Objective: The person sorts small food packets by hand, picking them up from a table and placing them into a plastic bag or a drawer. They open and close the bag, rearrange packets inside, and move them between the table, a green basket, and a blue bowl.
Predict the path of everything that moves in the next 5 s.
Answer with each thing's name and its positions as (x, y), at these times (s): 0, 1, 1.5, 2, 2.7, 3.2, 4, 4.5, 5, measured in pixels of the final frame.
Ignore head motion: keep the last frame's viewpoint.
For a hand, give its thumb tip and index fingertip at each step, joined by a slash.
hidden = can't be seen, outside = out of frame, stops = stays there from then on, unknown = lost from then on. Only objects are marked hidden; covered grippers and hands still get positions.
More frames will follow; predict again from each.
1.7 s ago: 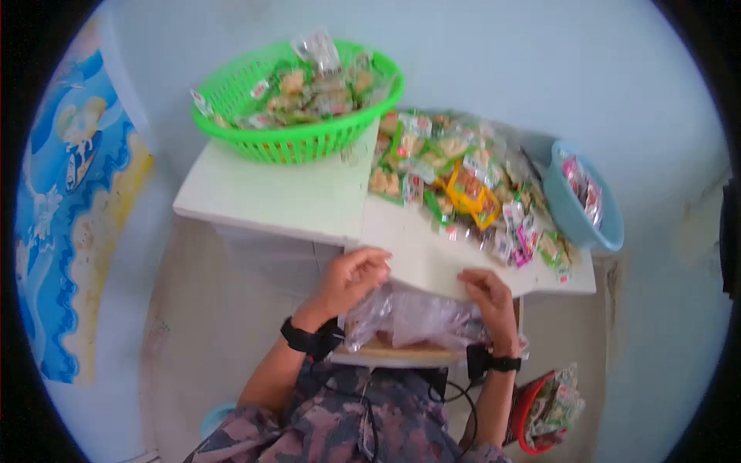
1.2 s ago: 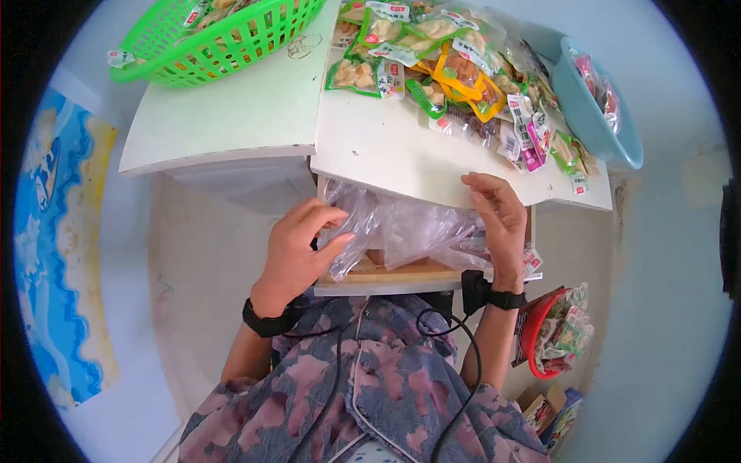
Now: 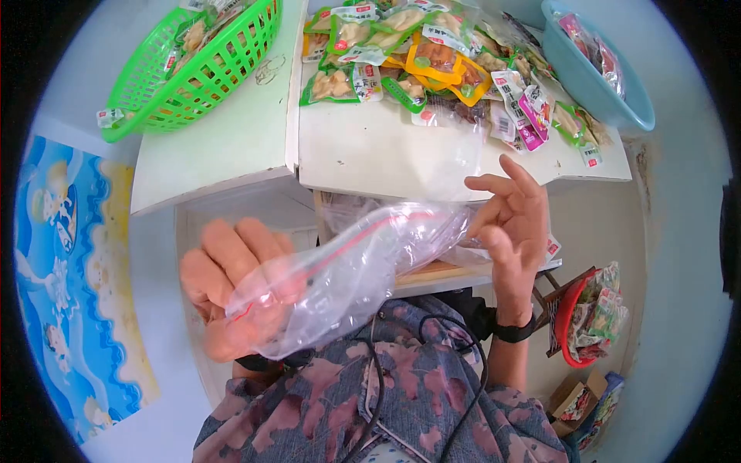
clear zip bag with red seal: (336, 278) (387, 227) (412, 261) (412, 218) (423, 162) (415, 162) (378, 147) (403, 137) (399, 132)
left hand: (248, 323)/(229, 305) (309, 246)/(297, 237) (359, 277)/(351, 230) (387, 252)/(392, 251) (354, 174)/(355, 153) (333, 178)/(338, 156) (432, 163)/(427, 165) (413, 127)/(406, 132) (405, 137)/(393, 138)
right hand: (482, 218)/(499, 165) (440, 235)/(443, 201) (461, 235)/(466, 230) (462, 226)/(464, 206) (494, 169)/(521, 139) (484, 179)/(500, 176) (451, 169)/(442, 151) (440, 148)/(446, 149) (432, 142)/(442, 132)

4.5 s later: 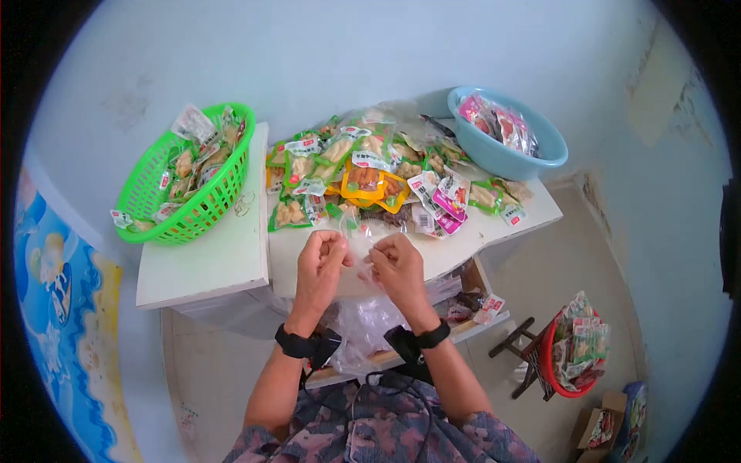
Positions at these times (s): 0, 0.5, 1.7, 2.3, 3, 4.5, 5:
clear zip bag with red seal: (342, 249) (339, 246) (317, 249) (318, 248) (315, 250) (322, 257) (322, 258)
yellow-edged meat snack packet: (365, 178) (365, 178) (365, 178) (365, 178) (363, 181) (385, 259) (427, 252)
bunch of pink and white snack packets: (439, 199) (439, 199) (447, 183) (450, 185) (469, 193) stops
left hand: (346, 240)/(343, 244) (343, 248)/(335, 250) (337, 256)/(334, 257) (338, 255)/(335, 257) (338, 255)/(334, 256) (346, 259)/(345, 259) (351, 257)/(347, 261)
right hand: (372, 252)/(377, 251) (366, 248)/(373, 239) (459, 213)/(447, 196) (448, 195)/(440, 182) (393, 183)/(389, 172) (412, 263)/(434, 236) (454, 269)/(460, 266)

